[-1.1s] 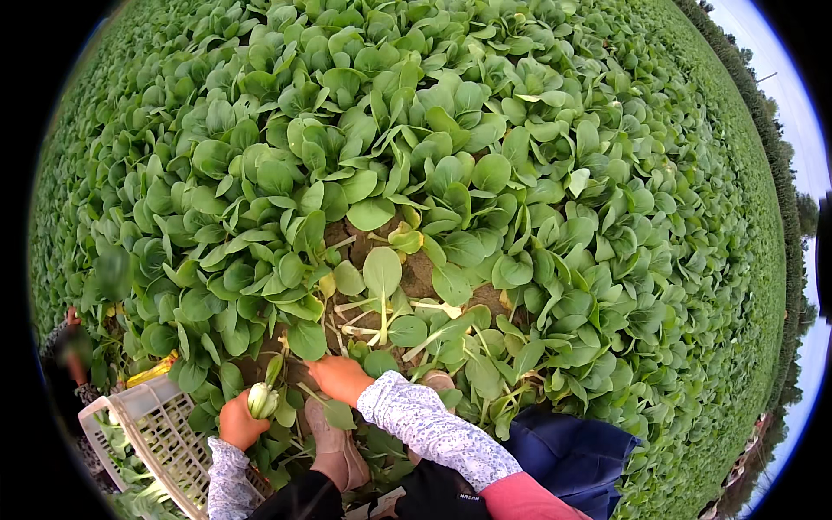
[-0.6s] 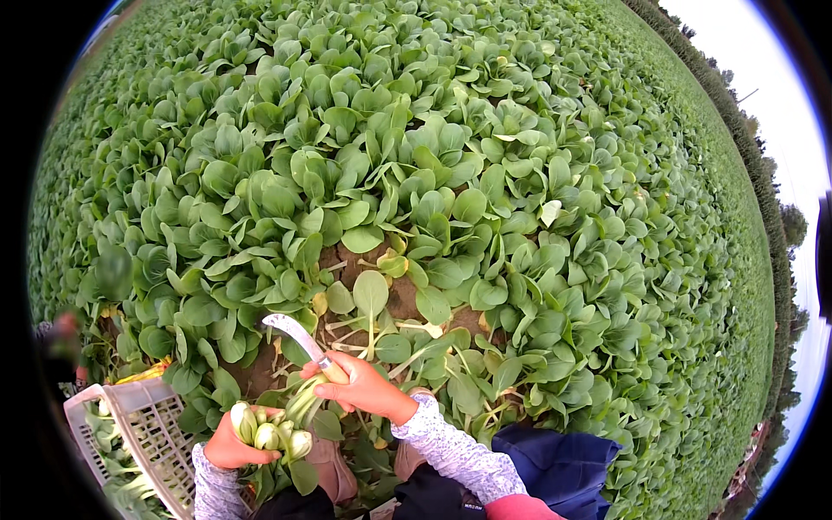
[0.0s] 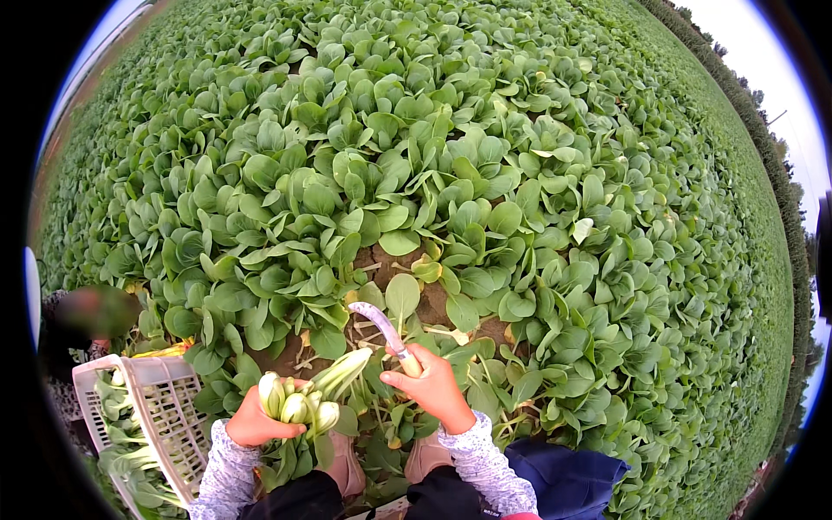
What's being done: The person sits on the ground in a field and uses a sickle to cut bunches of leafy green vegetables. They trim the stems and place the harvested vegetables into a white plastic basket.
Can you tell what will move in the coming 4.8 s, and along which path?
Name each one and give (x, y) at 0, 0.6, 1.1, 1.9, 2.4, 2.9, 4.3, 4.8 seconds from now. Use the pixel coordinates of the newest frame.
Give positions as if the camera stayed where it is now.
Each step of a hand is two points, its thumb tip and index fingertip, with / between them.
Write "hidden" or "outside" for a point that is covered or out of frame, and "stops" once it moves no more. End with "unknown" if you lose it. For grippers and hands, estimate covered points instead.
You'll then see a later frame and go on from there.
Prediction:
small sickle with wooden handle: (389, 334) (415, 334) (388, 333) (300, 387) (329, 343) (337, 347) (279, 384) (307, 359)
bunch of bok choy: (296, 407) (299, 367) (339, 387) (285, 437) (311, 447) (290, 404) (270, 428) (294, 437)
left hand: (305, 434)/(307, 390) (321, 395)/(309, 339) (352, 416)/(347, 355) (283, 459)/(281, 417) (301, 455)/(314, 413) (302, 429)/(294, 362) (257, 440)/(255, 408) (294, 453)/(289, 408)
right hand: (385, 373)/(394, 354) (400, 376)/(412, 365) (365, 374)/(379, 356) (321, 396)/(313, 383) (329, 381)/(330, 375) (330, 401)/(331, 383) (293, 391)/(289, 381) (312, 388)/(315, 390)

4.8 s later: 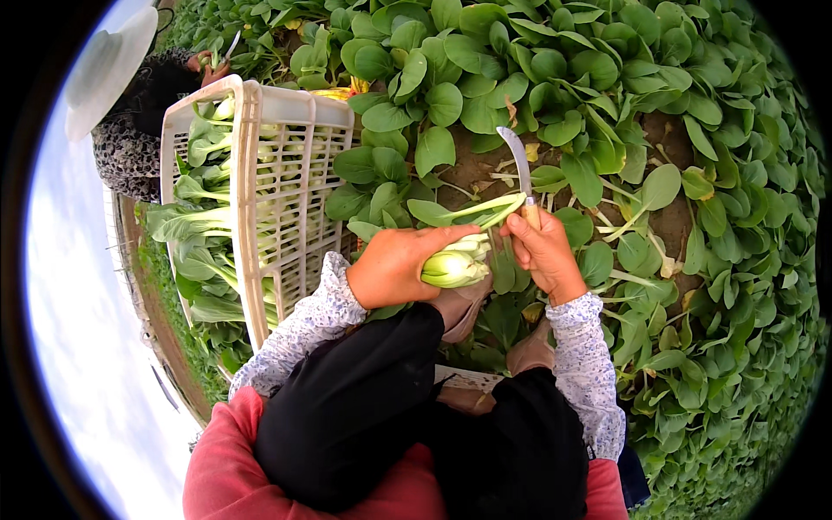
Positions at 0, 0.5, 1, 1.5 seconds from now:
small sickle with wooden handle: (524, 178) (589, 166) (567, 175) (562, 164)
bunch of bok choy: (454, 263) (479, 278) (483, 227) (514, 230)
left hand: (437, 280)/(475, 226) (462, 298)/(507, 240) (494, 288)/(519, 194) (508, 277)/(542, 178)
right hand: (510, 215)/(507, 217) (548, 203)/(555, 196) (525, 230)/(538, 210) (532, 214)/(535, 202)

